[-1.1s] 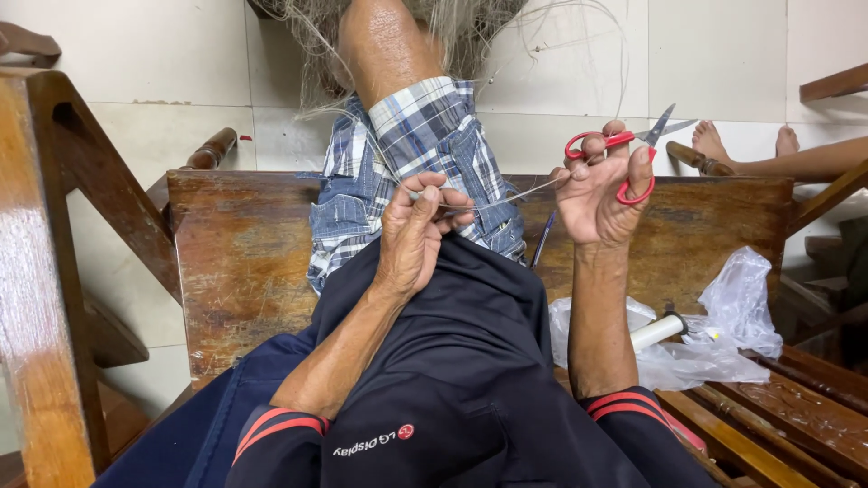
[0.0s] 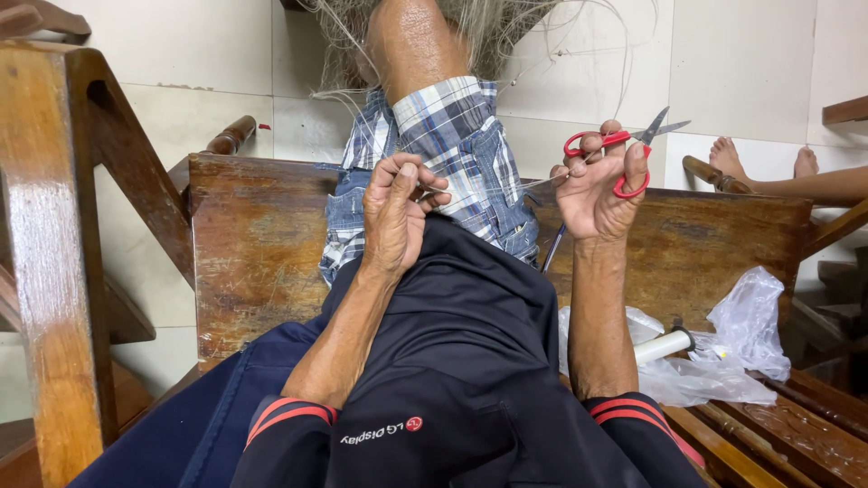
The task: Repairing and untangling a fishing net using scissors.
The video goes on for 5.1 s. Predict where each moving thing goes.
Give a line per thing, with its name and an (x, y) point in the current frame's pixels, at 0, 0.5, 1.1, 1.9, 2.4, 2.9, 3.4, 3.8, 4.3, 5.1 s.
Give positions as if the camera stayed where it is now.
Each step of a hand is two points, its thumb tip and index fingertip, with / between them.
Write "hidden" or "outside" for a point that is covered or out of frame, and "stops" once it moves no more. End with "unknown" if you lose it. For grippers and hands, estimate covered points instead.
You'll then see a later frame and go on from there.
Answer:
red-handled scissors: (635, 142) (625, 141) (610, 138) (591, 139) (586, 146) (589, 152) (569, 155) (562, 149) (584, 146) (632, 141)
pale fishing net cord: (486, 194) (471, 193) (450, 186) (438, 190) (442, 196) (439, 191) (419, 197) (411, 195) (436, 193) (475, 216)
left hand: (409, 167)/(416, 159) (387, 165)/(394, 159) (354, 161)/(361, 155) (331, 157)/(337, 153) (331, 155)/(337, 151) (310, 153)/(318, 147) (278, 160)/(293, 152) (264, 163)/(283, 155) (300, 162)/(316, 160) (360, 171)/(379, 173)
right hand: (639, 147)/(610, 123) (629, 148)/(601, 124) (612, 145)/(584, 121) (589, 148)/(564, 124) (584, 153)/(560, 130) (584, 162)/(560, 136) (566, 165)/(541, 139) (556, 159)/(532, 134) (578, 153)/(553, 132) (639, 143)/(603, 123)

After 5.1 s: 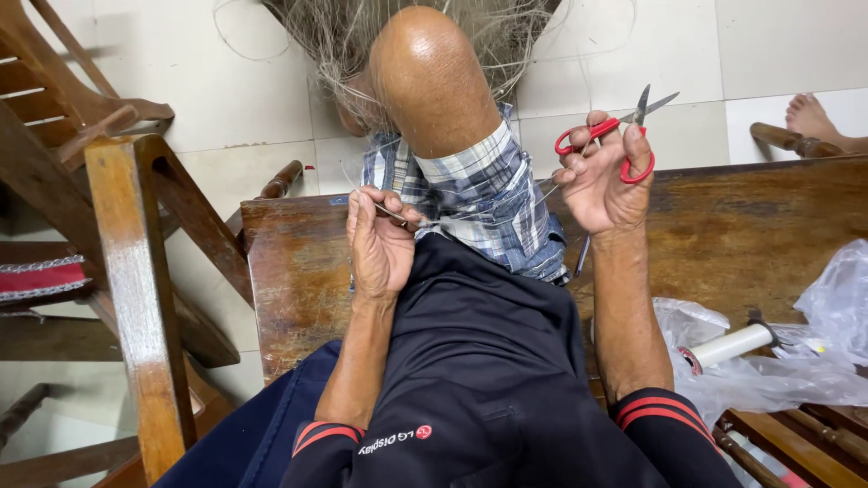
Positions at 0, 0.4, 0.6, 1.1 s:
red-handled scissors: (627, 125) (665, 120) (698, 120) (674, 117)
pale fishing net cord: (472, 224) (500, 229) (523, 228) (522, 234)
left hand: (360, 196)/(377, 196) (378, 201)/(397, 206) (387, 210)/(407, 216) (416, 196)/(435, 202)
right hand: (633, 126)/(593, 113) (680, 127)/(632, 106) (719, 132)/(667, 104) (682, 122)/(631, 101)

